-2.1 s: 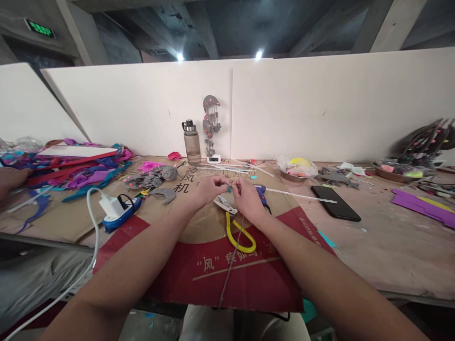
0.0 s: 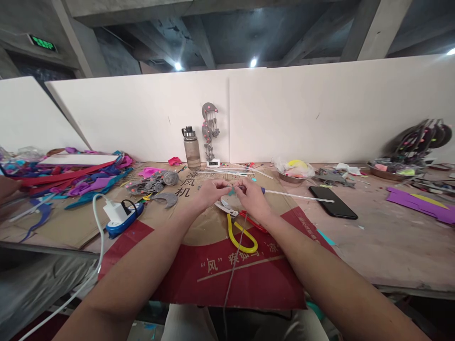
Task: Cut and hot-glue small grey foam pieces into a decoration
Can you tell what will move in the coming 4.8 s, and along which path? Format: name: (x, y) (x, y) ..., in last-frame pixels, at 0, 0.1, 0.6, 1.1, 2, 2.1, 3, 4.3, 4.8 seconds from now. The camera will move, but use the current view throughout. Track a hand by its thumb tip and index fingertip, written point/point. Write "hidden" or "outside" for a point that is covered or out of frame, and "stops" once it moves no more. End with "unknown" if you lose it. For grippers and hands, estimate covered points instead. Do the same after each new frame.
small teal foam piece on a grey cord: (232, 190) (233, 191) (231, 193) (221, 181) (218, 174) stops
blue hot glue gun: (262, 191) (262, 191) (262, 191) (262, 191) (252, 176) (251, 175) (236, 171) stops
left hand: (232, 189)/(232, 191) (232, 191)/(233, 190) (231, 191)/(231, 193) (220, 177)/(218, 179) (218, 170)/(218, 171) (217, 169)/(217, 171) (215, 169)/(214, 173) stops

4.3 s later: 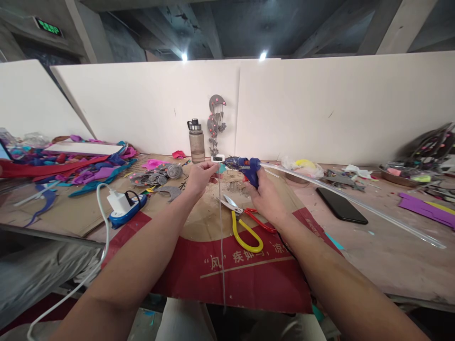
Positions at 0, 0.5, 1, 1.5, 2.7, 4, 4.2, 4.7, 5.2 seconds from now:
small teal foam piece on a grey cord: (222, 169) (222, 169) (222, 168) (221, 168) (224, 169) (214, 164) (223, 167) (233, 176) (238, 178)
blue hot glue gun: (246, 168) (245, 168) (246, 168) (260, 164) (251, 167) (246, 171) (257, 179) (268, 192) hidden
left hand: (222, 164)/(219, 169) (222, 164)/(219, 169) (222, 164)/(219, 169) (220, 166)/(218, 170) (223, 166)/(219, 172) (214, 162)/(211, 165) (222, 167)/(222, 169) (231, 176)/(236, 174) (237, 177)/(239, 176)
right hand: (247, 182)/(248, 166) (246, 182)/(245, 169) (247, 182)/(248, 165) (255, 177)/(259, 173) (249, 181)/(250, 175) (249, 183)/(247, 175) (252, 190)/(259, 191) (234, 180)/(241, 176) (243, 177)/(244, 181)

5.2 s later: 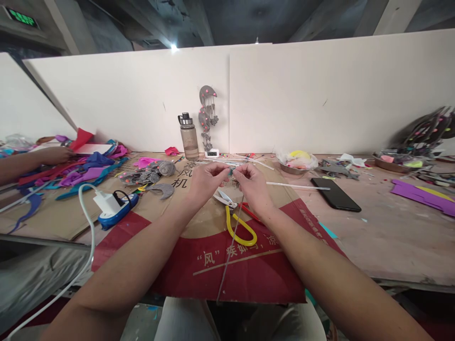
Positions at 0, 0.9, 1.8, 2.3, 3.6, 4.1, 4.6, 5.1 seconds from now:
small teal foam piece on a grey cord: (230, 172) (231, 174) (235, 183) (234, 180) (234, 179) (233, 177) (233, 179) (231, 181)
left hand: (229, 171)/(231, 170) (228, 174)/(229, 174) (235, 178)/(235, 181) (234, 176)/(234, 179) (233, 175)/(234, 178) (232, 174)/(231, 178) stops

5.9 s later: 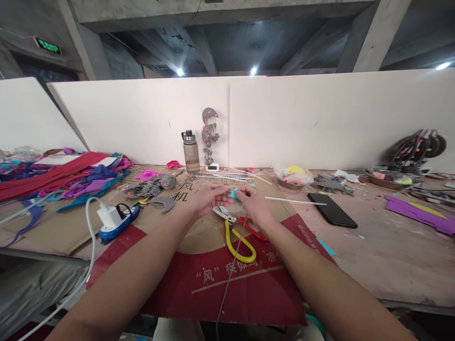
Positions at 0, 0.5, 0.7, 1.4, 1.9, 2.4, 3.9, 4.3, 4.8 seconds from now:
small teal foam piece on a grey cord: (233, 194) (236, 192) (236, 191) (234, 190) (194, 166) (218, 185) (213, 184) (213, 184) (219, 184)
blue hot glue gun: (254, 195) (254, 195) (254, 195) (254, 195) (249, 199) (252, 186) (235, 182) (236, 181) (248, 183)
left hand: (229, 187)/(230, 192) (216, 179)/(209, 189) (229, 184)/(228, 191) (234, 190)/(232, 192) (194, 164)/(189, 168) (219, 182)/(215, 186) (215, 181)/(211, 183) (215, 181)/(211, 184) (221, 182)/(215, 185)
right hand: (237, 192)/(237, 195) (239, 189)/(240, 195) (239, 189)/(240, 194) (234, 190)/(235, 193) (251, 190)/(253, 193) (251, 197)/(252, 197) (238, 193)/(238, 182) (238, 192)/(239, 179) (245, 192)/(248, 194)

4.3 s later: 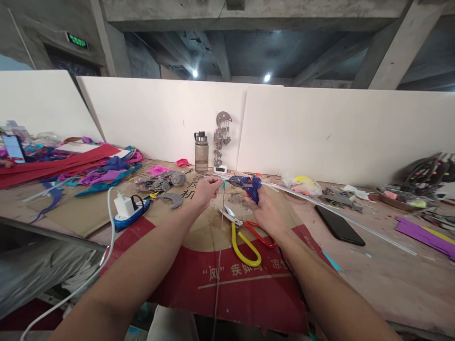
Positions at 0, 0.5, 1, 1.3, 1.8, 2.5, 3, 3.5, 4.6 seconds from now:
small teal foam piece on a grey cord: (223, 186) (229, 186) (235, 191) (238, 194) (239, 197) stops
blue hot glue gun: (247, 186) (258, 188) (274, 205) stops
left hand: (225, 183)/(221, 185) (231, 185)/(225, 187) (233, 190)/(232, 190) (235, 193)/(234, 193) (236, 196)/(235, 196) (242, 196)/(241, 197) (243, 198)/(242, 199) (245, 196)/(243, 198) (237, 199)/(240, 199)
right hand: (247, 197)/(249, 184) (252, 197)/(255, 199) (241, 193)/(246, 194) (241, 195)/(242, 197) (245, 193)/(244, 197) (247, 193)/(248, 198) (248, 196)/(247, 199) (248, 195)/(247, 196) (245, 197)/(244, 201)

